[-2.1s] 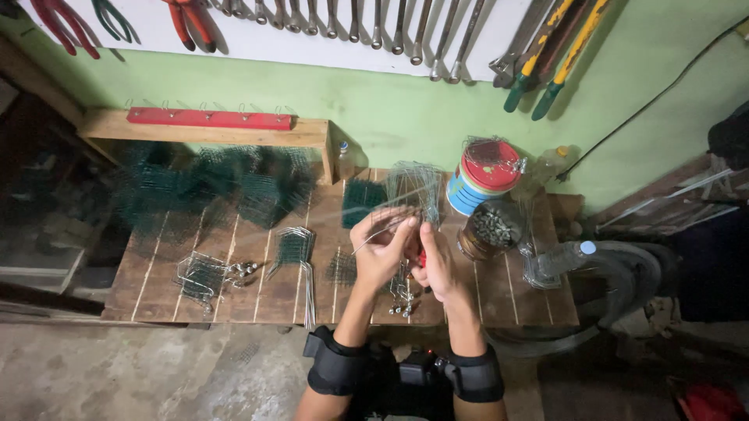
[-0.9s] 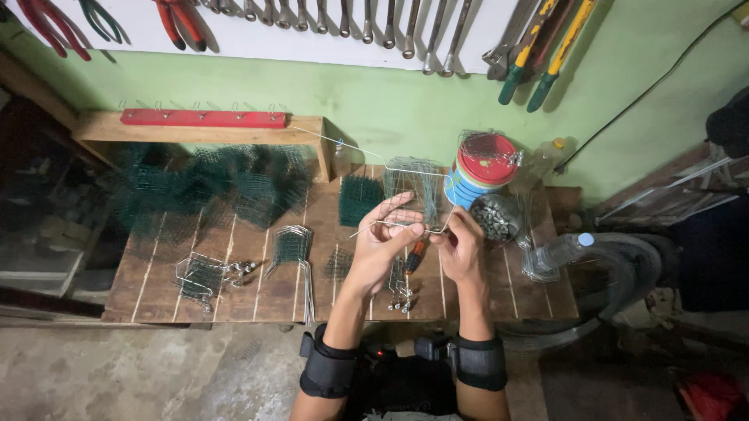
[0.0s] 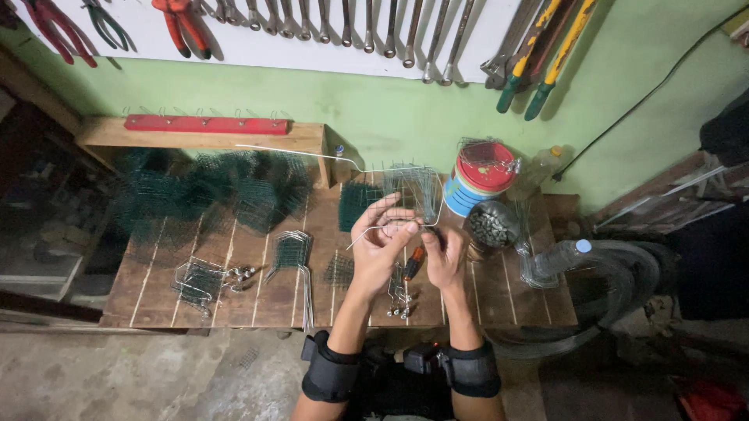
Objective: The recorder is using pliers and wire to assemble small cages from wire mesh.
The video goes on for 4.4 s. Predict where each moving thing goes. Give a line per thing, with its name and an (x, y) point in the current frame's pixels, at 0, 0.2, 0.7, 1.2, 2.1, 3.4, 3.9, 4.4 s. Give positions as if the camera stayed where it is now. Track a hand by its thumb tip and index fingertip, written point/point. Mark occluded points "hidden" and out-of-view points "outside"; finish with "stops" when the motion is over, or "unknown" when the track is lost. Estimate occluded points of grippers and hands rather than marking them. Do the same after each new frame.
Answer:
bent wire frame with green mesh panel: (407, 196) (403, 195) (394, 200) (382, 207) (385, 197) (405, 208) (410, 208) (401, 207)
red-handled needle-nose pliers: (431, 237) (427, 237) (417, 241) (410, 255) (417, 236) (435, 243) (438, 242) (443, 240)
left hand: (412, 227)/(397, 194) (407, 227)/(391, 195) (400, 230)/(384, 200) (394, 228)/(383, 207) (387, 221)/(363, 187) (398, 230)/(385, 192) (405, 229)/(391, 191) (393, 228)/(367, 185)
right hand: (425, 233)/(423, 227) (421, 232)/(415, 224) (417, 237)/(406, 244) (415, 236)/(406, 260) (405, 233)/(413, 243) (406, 241)/(433, 233) (414, 240)/(432, 226) (419, 238)/(436, 231)

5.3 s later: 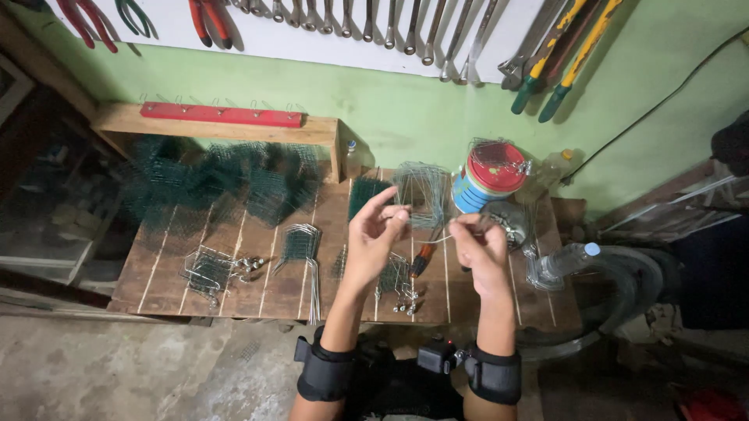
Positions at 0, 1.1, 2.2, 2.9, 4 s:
bent wire frame with green mesh panel: (431, 206) (440, 194) (437, 189) (423, 178) (425, 186)
red-handled needle-nose pliers: (477, 237) (486, 230) (482, 232) (458, 244) (420, 247)
left hand: (403, 216)/(398, 189) (395, 208)/(384, 175) (410, 220)/(403, 195) (406, 215)/(402, 187) (409, 218)/(411, 205)
right hand: (456, 227)/(456, 225) (474, 212)/(469, 219) (471, 213)/(463, 215) (458, 221)/(438, 226) (424, 225)/(411, 240)

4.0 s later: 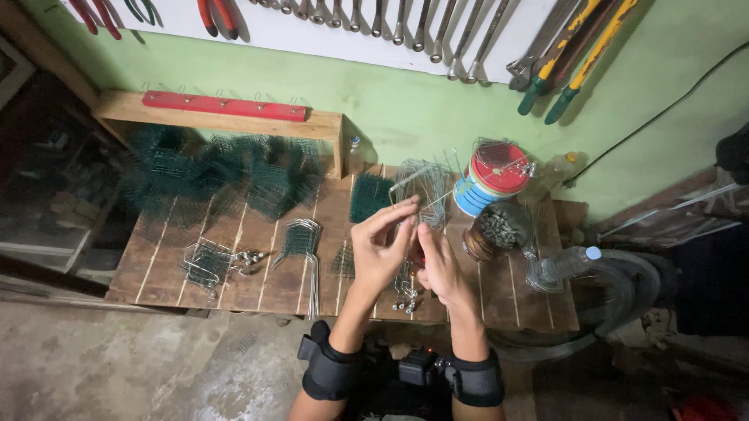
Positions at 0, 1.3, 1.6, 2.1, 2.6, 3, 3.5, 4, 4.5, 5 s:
bent wire frame with green mesh panel: (428, 187) (440, 205) (431, 195) (431, 218) (421, 182) (425, 185) (433, 203) (431, 194) (448, 207) (445, 202)
red-handled needle-nose pliers: (421, 248) (446, 241) (438, 242) (432, 244) (435, 235) (433, 237) (423, 249) (444, 237) (450, 242) (448, 244)
left hand: (412, 219)/(414, 206) (421, 240)/(428, 212) (417, 233)/(417, 204) (410, 227)/(414, 222) (415, 223)/(412, 204) (416, 223)/(414, 205) (413, 225)/(416, 215) (410, 226)/(414, 199) (422, 236)/(430, 211) (426, 237)/(429, 213)
right hand: (426, 226)/(413, 241) (430, 243)/(437, 226) (425, 235)/(426, 224) (426, 232)/(415, 233) (427, 228)/(421, 222) (426, 226)/(417, 219) (428, 225)/(413, 245) (423, 231)/(430, 214) (430, 236)/(445, 225) (435, 241)/(438, 233)

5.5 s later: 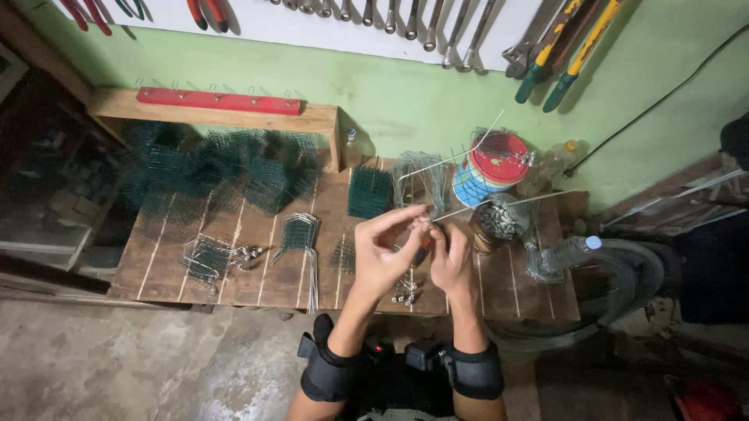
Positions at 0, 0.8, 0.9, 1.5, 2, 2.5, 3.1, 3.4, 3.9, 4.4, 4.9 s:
bent wire frame with green mesh panel: (435, 189) (433, 207) (433, 205) (415, 192) (420, 173) (435, 189) (437, 184) (433, 176) (425, 172) (430, 180) (431, 176)
red-handled needle-nose pliers: (439, 237) (425, 247) (424, 248) (419, 253) (472, 224) (488, 236) (485, 230) (483, 232) (439, 234) (430, 230) (427, 228)
left hand: (421, 227)/(422, 208) (415, 233)/(421, 224) (415, 233)/(420, 223) (405, 222)/(407, 212) (408, 221)/(404, 198) (420, 231)/(418, 212) (414, 214)/(415, 194) stops
right hand: (433, 225)/(427, 222) (433, 233)/(420, 223) (428, 227)/(408, 228) (422, 225)/(407, 232) (458, 223)/(451, 214) (490, 218)/(489, 192) (481, 209)/(472, 217) (481, 210)/(465, 209) (426, 228)/(430, 218) (425, 226)/(423, 222) (427, 221)/(415, 221)

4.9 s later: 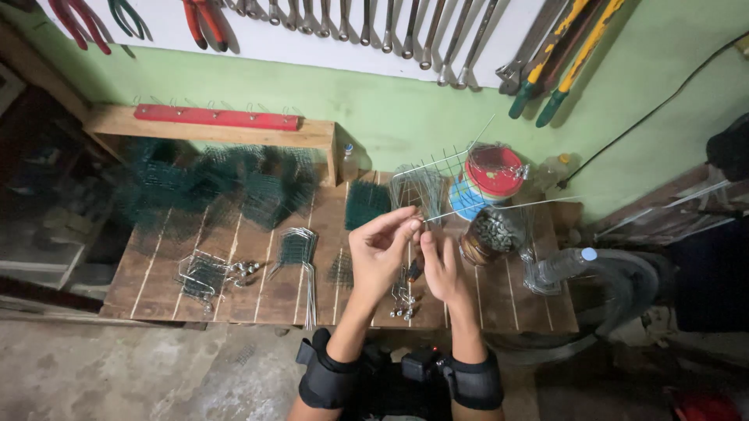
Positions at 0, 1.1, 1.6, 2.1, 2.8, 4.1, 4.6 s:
bent wire frame with green mesh panel: (431, 189) (437, 192) (436, 199) (423, 196) (377, 181) (353, 165) (355, 168)
red-handled needle-nose pliers: (427, 240) (425, 238) (420, 248) (421, 246) (434, 233) (411, 226) (411, 226)
left hand: (414, 224)/(413, 209) (415, 223)/(415, 209) (410, 229)/(416, 215) (405, 229)/(404, 214) (349, 208)/(346, 192) (351, 207)/(335, 173) (353, 210)/(339, 174)
right hand: (426, 233)/(415, 233) (430, 230)/(414, 253) (426, 234)/(407, 242) (416, 234)/(406, 243) (433, 212)/(421, 219) (406, 204)/(394, 211) (407, 206)/(395, 211)

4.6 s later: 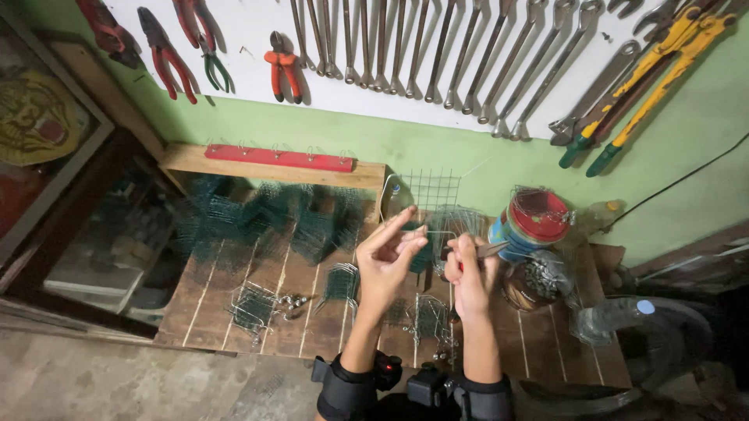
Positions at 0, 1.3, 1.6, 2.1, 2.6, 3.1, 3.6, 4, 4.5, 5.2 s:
bent wire frame with green mesh panel: (421, 203) (405, 217) (398, 215) (366, 211) (396, 217) (402, 215) (405, 212) (419, 215) (420, 222) (428, 233)
red-handled needle-nose pliers: (470, 258) (458, 283) (459, 266) (448, 263) (417, 276) (429, 272) (428, 271) (430, 270) (437, 270) (453, 274)
left hand: (421, 242)/(410, 209) (402, 244)/(405, 225) (395, 239)/(397, 217) (377, 237)/(368, 212) (402, 246)/(394, 222) (409, 245)/(400, 219) (413, 242)/(406, 219) (409, 247)/(414, 223) (413, 243)/(417, 224) (426, 266)/(427, 232)
right hand: (467, 240)/(455, 244) (447, 252)/(437, 251) (433, 270)/(439, 241) (425, 264)/(436, 237) (401, 273)/(406, 269) (413, 265)/(417, 254) (419, 268)/(418, 260) (422, 269)/(423, 273) (423, 263)/(433, 274) (454, 267)/(450, 246)

